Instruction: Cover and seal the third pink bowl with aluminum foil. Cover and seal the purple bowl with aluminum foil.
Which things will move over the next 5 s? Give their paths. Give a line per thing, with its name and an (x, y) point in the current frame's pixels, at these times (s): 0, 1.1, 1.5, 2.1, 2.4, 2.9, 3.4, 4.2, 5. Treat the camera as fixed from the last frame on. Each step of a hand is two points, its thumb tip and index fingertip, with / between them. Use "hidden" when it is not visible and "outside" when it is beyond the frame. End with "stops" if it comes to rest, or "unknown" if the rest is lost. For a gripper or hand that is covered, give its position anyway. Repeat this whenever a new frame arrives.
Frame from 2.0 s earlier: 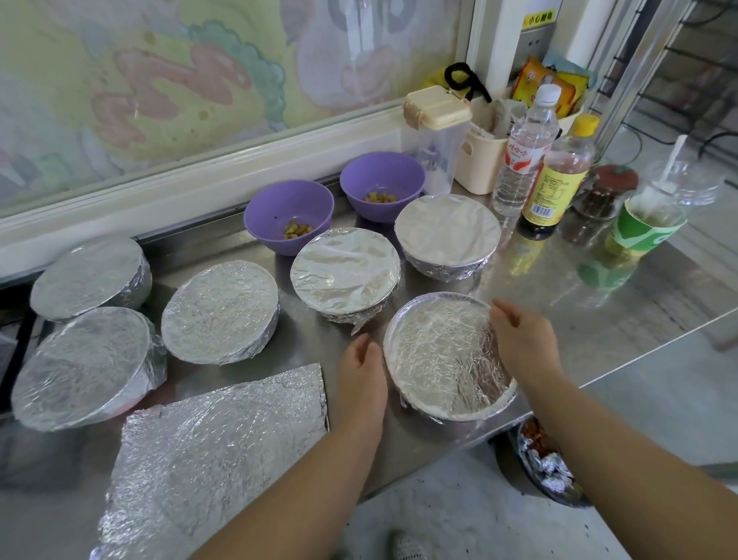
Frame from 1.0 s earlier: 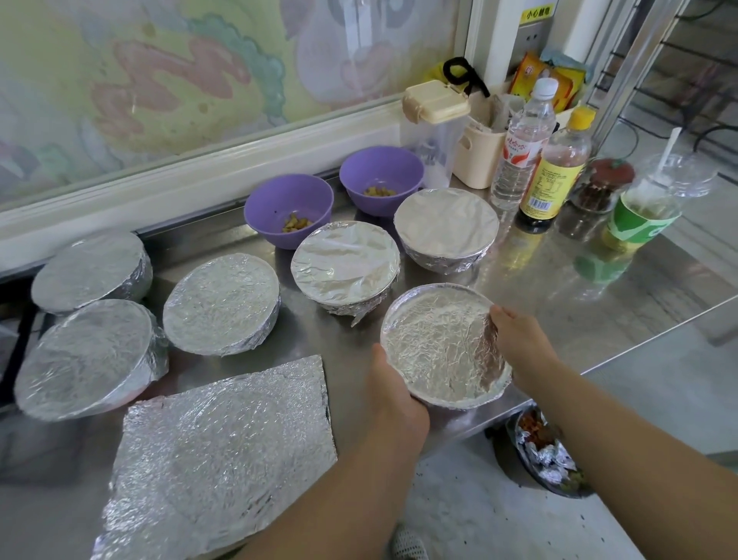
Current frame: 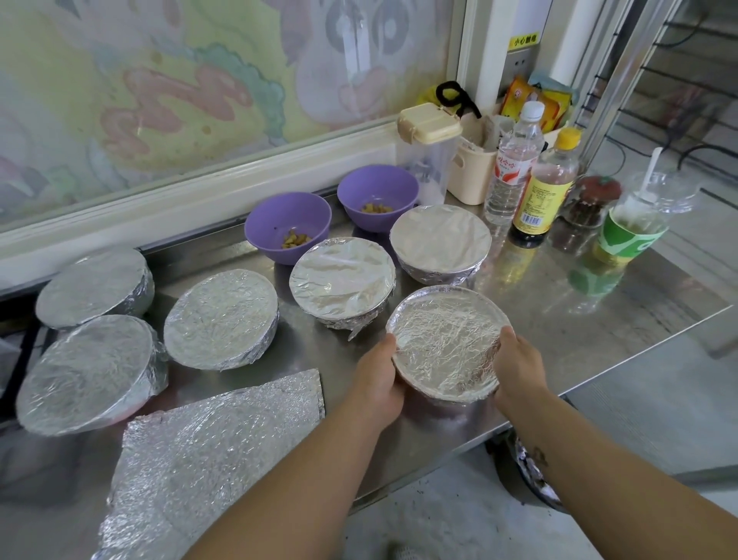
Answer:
pink bowl covered in crinkled foil: (449, 345) (250, 219) (190, 225) (219, 260) (215, 257) (201, 249) stops
left hand: (396, 342)/(410, 345) (190, 250)/(199, 243) (157, 248)/(160, 262) (193, 283)/(189, 296) (192, 282)/(173, 277) (188, 284)/(179, 274) (213, 266)/(210, 237) (369, 345)/(369, 325) (337, 328)/(339, 325)
right hand: (508, 335)/(490, 350) (279, 179)/(289, 191) (201, 177)/(222, 199) (210, 217)/(235, 233) (217, 231)/(236, 222) (208, 276)/(216, 280) (264, 256)/(267, 259) (395, 329)/(373, 312) (332, 269)/(342, 230)

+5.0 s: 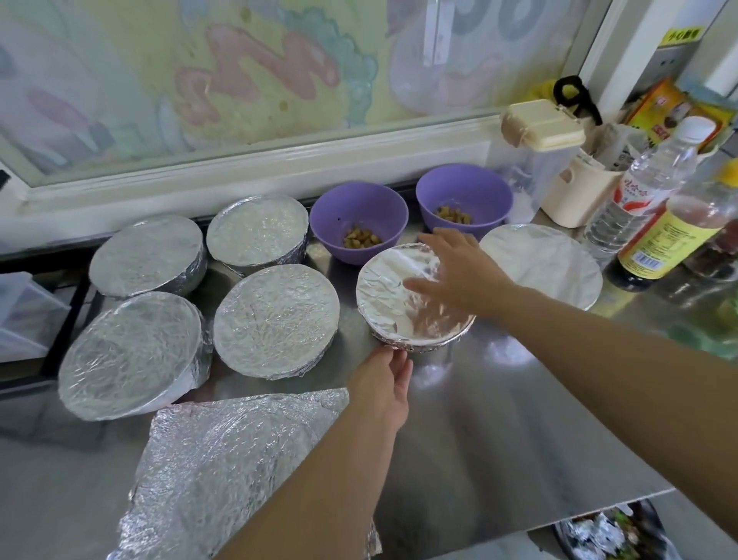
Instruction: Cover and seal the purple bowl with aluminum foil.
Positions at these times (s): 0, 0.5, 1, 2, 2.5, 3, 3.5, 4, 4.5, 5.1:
bowl covered in smooth foil: (414, 297) (416, 294) (421, 311) (420, 316) (416, 310) (416, 309) (408, 309) stops
purple bowl with food pieces: (359, 222) (359, 222) (359, 222) (359, 222) (359, 222) (359, 222) (359, 222) (360, 215) (354, 179) (373, 348)
crinkled aluminum foil sheet: (236, 479) (236, 479) (236, 479) (236, 479) (236, 479) (236, 479) (236, 479) (236, 479) (236, 479) (231, 523)
left hand: (397, 349)/(398, 345) (370, 290)/(398, 290) (380, 308)/(399, 304) (370, 317)/(379, 311) (374, 327)/(361, 317) (372, 329)/(374, 310) (359, 322)/(365, 317) (329, 344)/(335, 325) (326, 376)/(336, 357) outside/(348, 469)
right hand: (404, 283)/(419, 238) (373, 276)/(394, 244) (372, 290)/(394, 259) (484, 331)/(464, 328) (483, 301)/(453, 307) (470, 314)/(451, 316) (419, 270)/(418, 255) (382, 248)/(375, 253) (384, 230)/(382, 226) (431, 400)/(431, 398)

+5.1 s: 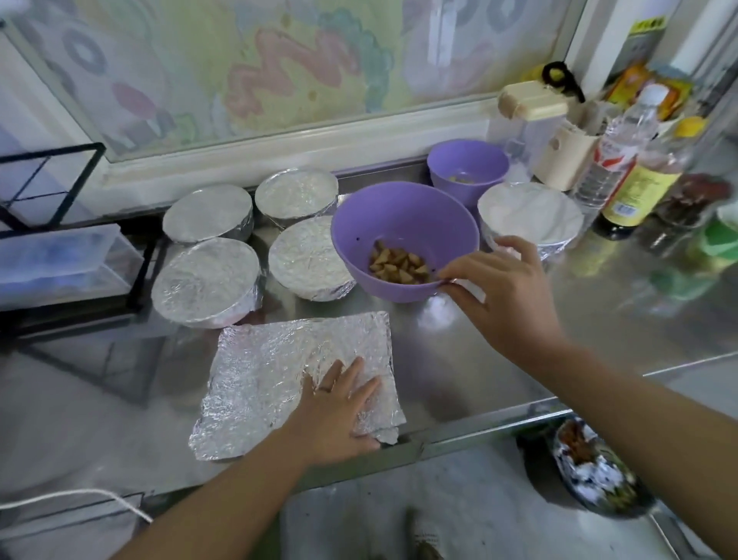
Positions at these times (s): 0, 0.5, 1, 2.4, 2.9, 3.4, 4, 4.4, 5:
purple bowl with food pieces: (404, 240) (397, 352) (419, 347) (436, 344) (436, 344) (436, 344) (426, 341) (424, 335) (425, 342)
crinkled aluminum foil sheet: (297, 383) (255, 414) (242, 405) (435, 345) (434, 340) (425, 345) stops
left hand: (378, 449)/(378, 376) (348, 446)/(343, 391) (319, 401)/(320, 401) (428, 370)/(416, 327) (446, 398)/(419, 325) (450, 416)/(417, 320) stops
right hand: (446, 280)/(446, 280) (439, 403)/(439, 401) (438, 403)/(451, 397) (493, 345)/(503, 341) (420, 323)/(417, 297) (425, 321)/(430, 290) (432, 297)/(437, 315) (405, 306)/(396, 298) (395, 299)/(393, 302)

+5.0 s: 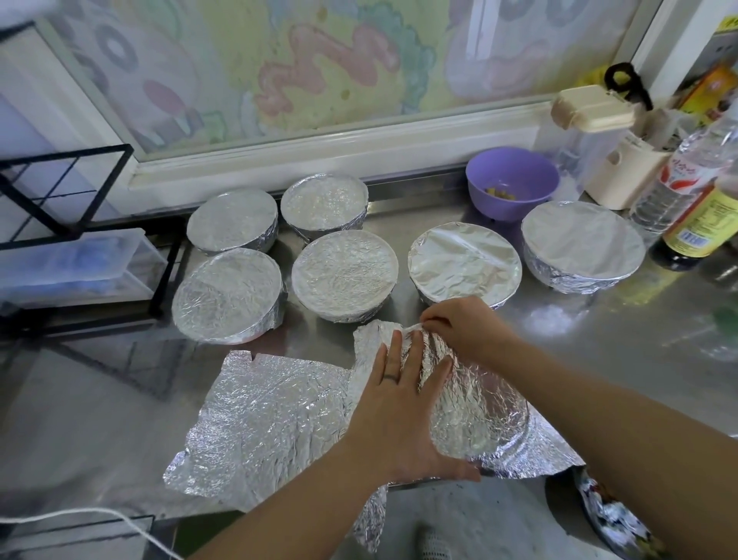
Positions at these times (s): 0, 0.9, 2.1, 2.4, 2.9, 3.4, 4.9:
purple bowl with food pieces: (461, 398) (458, 401) (457, 398) (457, 399) (459, 395) (461, 397) (487, 406)
crinkled aluminum foil sheet: (461, 400) (465, 405) (463, 406) (464, 407) (456, 397) (456, 401) (480, 410)
left hand: (482, 477)/(447, 353) (480, 472)/(451, 350) (392, 354)/(400, 345) (391, 357)/(399, 346) (403, 340)/(398, 318) (393, 351)/(403, 335) (430, 342)/(428, 312)
right hand: (423, 326)/(421, 328) (413, 334)/(407, 335) (407, 338)/(400, 339) (408, 342)/(404, 345) (495, 340)/(491, 325) (491, 348)/(478, 348) (479, 342)/(470, 329)

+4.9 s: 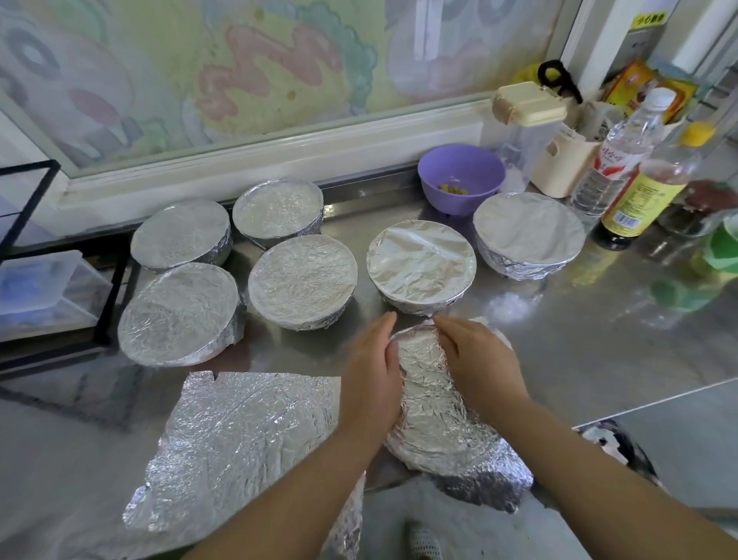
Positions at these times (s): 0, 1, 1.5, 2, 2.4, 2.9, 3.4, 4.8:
purple bowl with food pieces: (447, 400) (438, 400) (439, 406) (447, 411) (442, 393) (439, 396) (452, 392) (464, 393)
crinkled aluminum foil sheet: (447, 403) (439, 400) (442, 406) (449, 411) (444, 393) (440, 396) (452, 391) (464, 392)
left hand: (394, 342)/(390, 312) (383, 343)/(397, 331) (392, 339)/(403, 332) (390, 341)/(405, 330) (378, 339)/(391, 326) (404, 326)/(416, 318) (389, 349)/(396, 332) (398, 341)/(407, 327)
right hand: (442, 336)/(432, 324) (434, 333)/(431, 346) (435, 334)/(438, 350) (410, 339)/(409, 344) (413, 326)/(407, 310) (440, 325)/(436, 330) (446, 315)/(441, 306) (437, 321)/(433, 312)

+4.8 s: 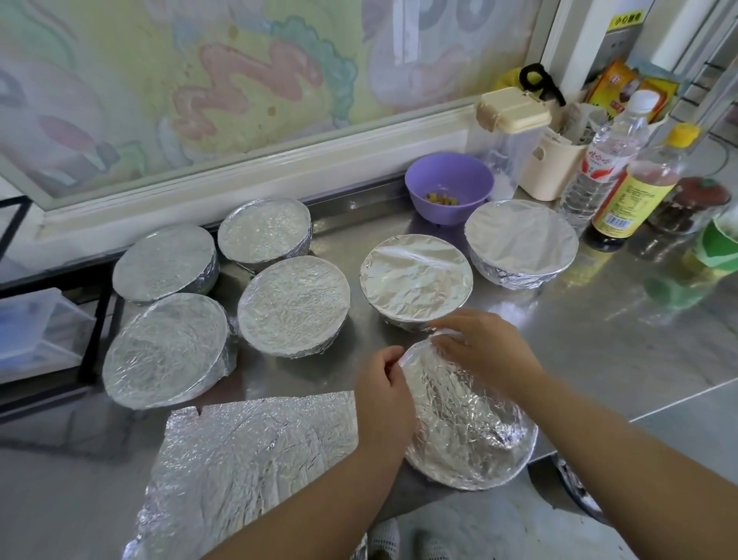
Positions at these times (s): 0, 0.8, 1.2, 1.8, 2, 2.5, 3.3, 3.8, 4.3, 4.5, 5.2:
purple bowl with food pieces: (467, 413) (471, 418) (475, 422) (470, 417) (471, 419) (473, 419) (472, 420) (473, 428) (473, 427) (473, 424) (470, 411)
crinkled aluminum foil sheet: (467, 412) (471, 417) (475, 421) (470, 416) (471, 417) (473, 418) (472, 418) (473, 427) (473, 426) (473, 423) (470, 410)
left hand: (395, 363)/(404, 348) (418, 349)/(428, 333) (406, 359)/(415, 341) (422, 345)/(429, 329) (420, 346)/(427, 330) (410, 350)/(420, 335) (418, 350)/(428, 334) (413, 366)/(417, 345) (421, 354)/(428, 342) (414, 356)/(421, 346) (408, 354)/(413, 347)
right hand: (435, 340)/(429, 330) (451, 347)/(447, 346) (436, 351)/(434, 351) (446, 344)/(442, 338) (449, 344)/(443, 347) (434, 348)/(430, 341) (439, 348)/(433, 344) (444, 352)/(444, 340) (444, 350)/(443, 343) (451, 347)/(451, 351) (470, 344)/(467, 346)

